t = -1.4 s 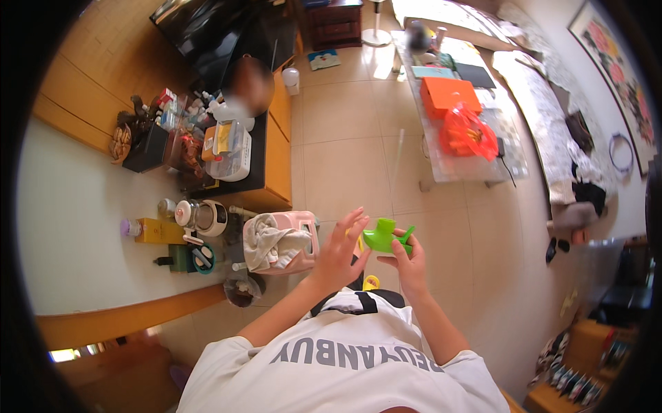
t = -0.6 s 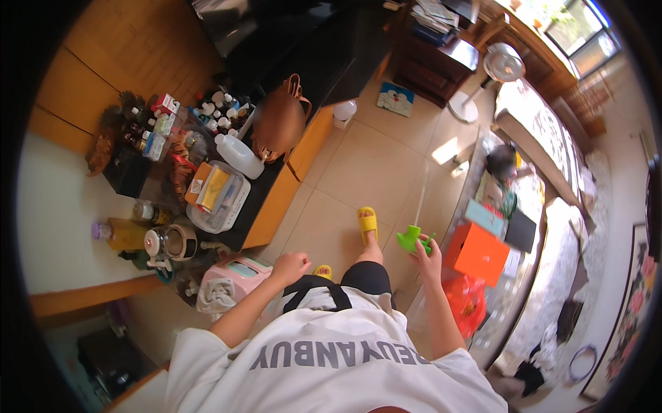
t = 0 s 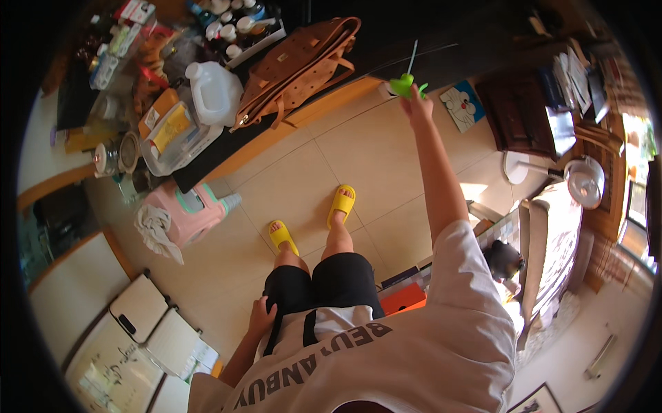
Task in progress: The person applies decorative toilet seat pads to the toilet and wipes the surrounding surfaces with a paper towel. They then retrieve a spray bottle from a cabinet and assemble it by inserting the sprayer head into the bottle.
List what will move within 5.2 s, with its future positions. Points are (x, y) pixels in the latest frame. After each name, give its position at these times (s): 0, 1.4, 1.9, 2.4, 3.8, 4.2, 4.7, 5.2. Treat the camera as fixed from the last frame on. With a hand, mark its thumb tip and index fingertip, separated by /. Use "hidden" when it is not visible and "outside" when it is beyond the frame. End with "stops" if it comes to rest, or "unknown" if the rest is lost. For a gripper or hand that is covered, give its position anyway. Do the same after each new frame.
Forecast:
green sprayer head: (404, 86) (385, 55) stops
wooden cabinet door: (246, 153) (246, 204) (241, 196) (244, 194) (248, 200) (250, 194) (254, 195) (259, 195)
left hand: (276, 307)/(266, 295) (263, 242)/(253, 238) (250, 240)/(241, 237) (245, 240)/(236, 238) (246, 240)/(239, 238) stops
right hand: (412, 81)/(408, 88) (322, 212)/(317, 206) (277, 153)/(277, 150) (251, 114)/(252, 108) (240, 151)/(224, 147) (236, 145)/(221, 140) (260, 102)/(244, 95) (268, 106)/(252, 101)

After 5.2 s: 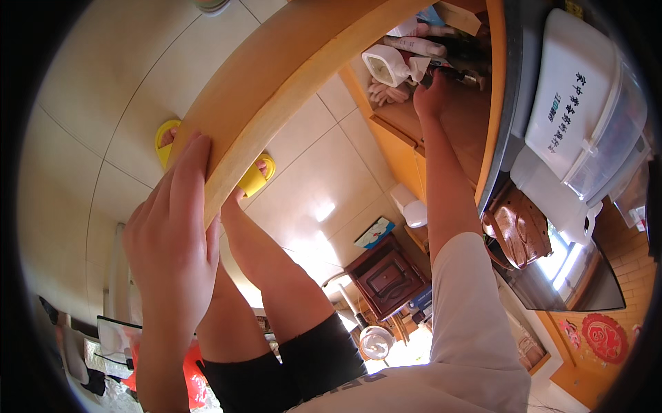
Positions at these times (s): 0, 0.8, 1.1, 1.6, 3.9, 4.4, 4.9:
wooden cabinet door: (274, 88) (260, 69) (223, 115) (226, 106) hidden hidden (213, 47)
left hand: (215, 190)/(203, 141) (185, 174)/(161, 172) (184, 172)/(159, 195) (173, 181)/(145, 204) unknown
right hand: (421, 84)/(438, 65) (368, 106)/(365, 113) (323, 117)/(323, 119) (411, 56)/(411, 52) (394, 27)/(409, 19) (394, 27)/(413, 16) (384, 82)/(417, 69)

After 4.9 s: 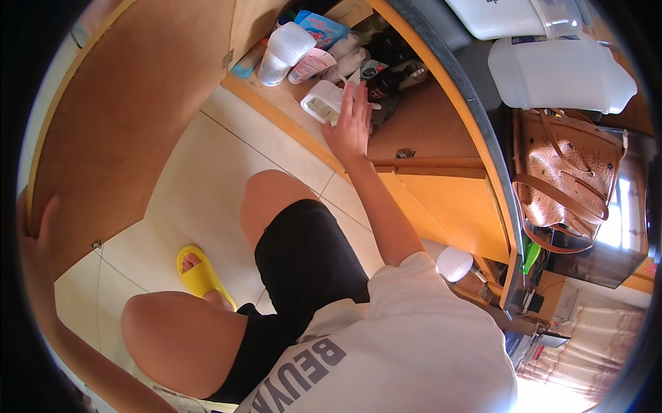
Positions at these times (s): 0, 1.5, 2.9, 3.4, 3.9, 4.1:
left hand: (54, 215)/(39, 191) (54, 193)/(43, 185) unknown
right hand: (332, 120)/(352, 86) (355, 34)/(356, 23) (375, 51)/(382, 46) (355, 19)/outside (395, 75)/(413, 70) (368, 91)/(374, 80)

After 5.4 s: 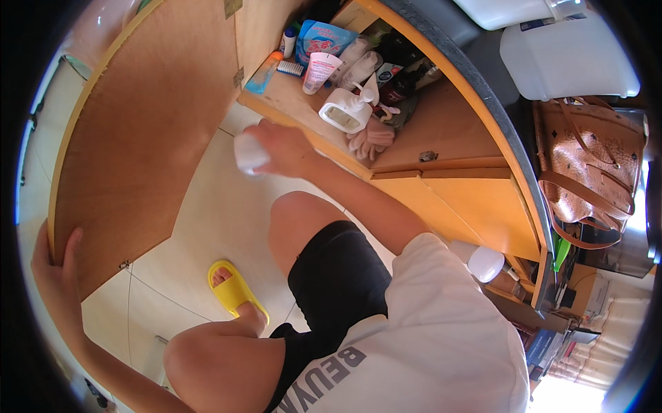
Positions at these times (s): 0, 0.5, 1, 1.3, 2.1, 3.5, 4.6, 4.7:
wooden cabinet door: (145, 139) (136, 153) (130, 153) (136, 144) (136, 133) (114, 149) (148, 132) (154, 130)
translucent white container: (251, 152) (263, 171) stops
pink squeeze tube: (320, 71) (320, 71) (283, 105) (269, 143) (275, 142) stops
blue and pink refill pouch: (324, 42) (324, 42) (324, 42) (324, 42) (305, 52) (246, 138) stops
white square spray bottle: (346, 112) (346, 112) (346, 112) (346, 112) (346, 112) (346, 112) (335, 126) (334, 131)
left hand: (69, 228)/(59, 223) (71, 231)/(58, 223) (76, 232)/(65, 230) (78, 223)/(67, 224) (78, 230)/(66, 233) (103, 209)/(91, 216) (92, 228)/(77, 234) (88, 229)/(75, 228)
right hand: (261, 163)/(251, 131) (281, 132)/(277, 96) (295, 101)/(300, 94) (281, 136)/(280, 136) (330, 44)/(325, 39) (273, 121)/(269, 103) (347, 125)/(341, 117) (343, 139)/(334, 130)

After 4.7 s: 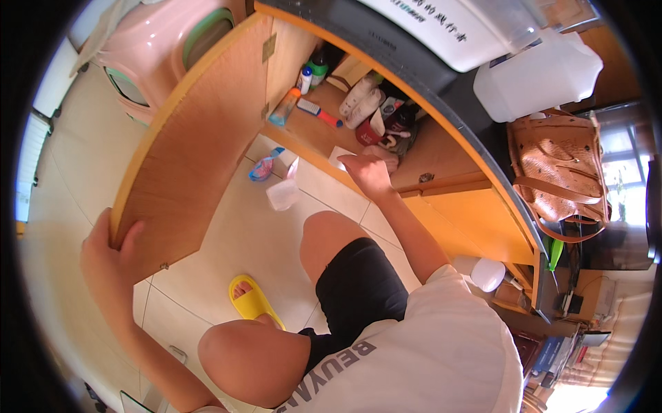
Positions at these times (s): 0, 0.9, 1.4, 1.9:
wooden cabinet door: (197, 150) (173, 163) stops
white square spray bottle: (342, 158) (300, 189) stops
tan cardboard box: (350, 72) (350, 72) (324, 49) (338, 64)
left hand: (129, 227)/(114, 225) (115, 231)/(95, 222) (118, 235)/(94, 222) (114, 241)/(88, 222)
right hand: (349, 165)/(341, 157) (333, 111)/(350, 88) (320, 64)/(334, 27) (362, 94)/(368, 70)

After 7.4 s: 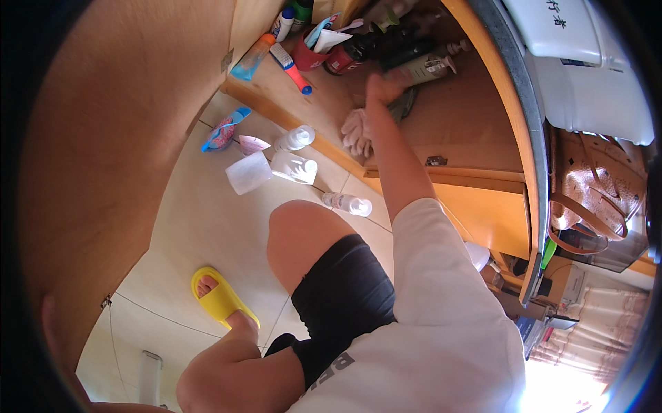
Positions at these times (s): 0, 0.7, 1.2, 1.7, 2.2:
pale green pump bottle: (419, 71) (388, 53) (383, 51) stops
pink bottle with green cap: hidden hidden hidden (408, 83) (341, 181)
right hand: (376, 67)/(405, 65) (375, 49)/(407, 52) (418, 64)/(437, 55) (406, 78)/(427, 76) (389, 164)/(425, 144)

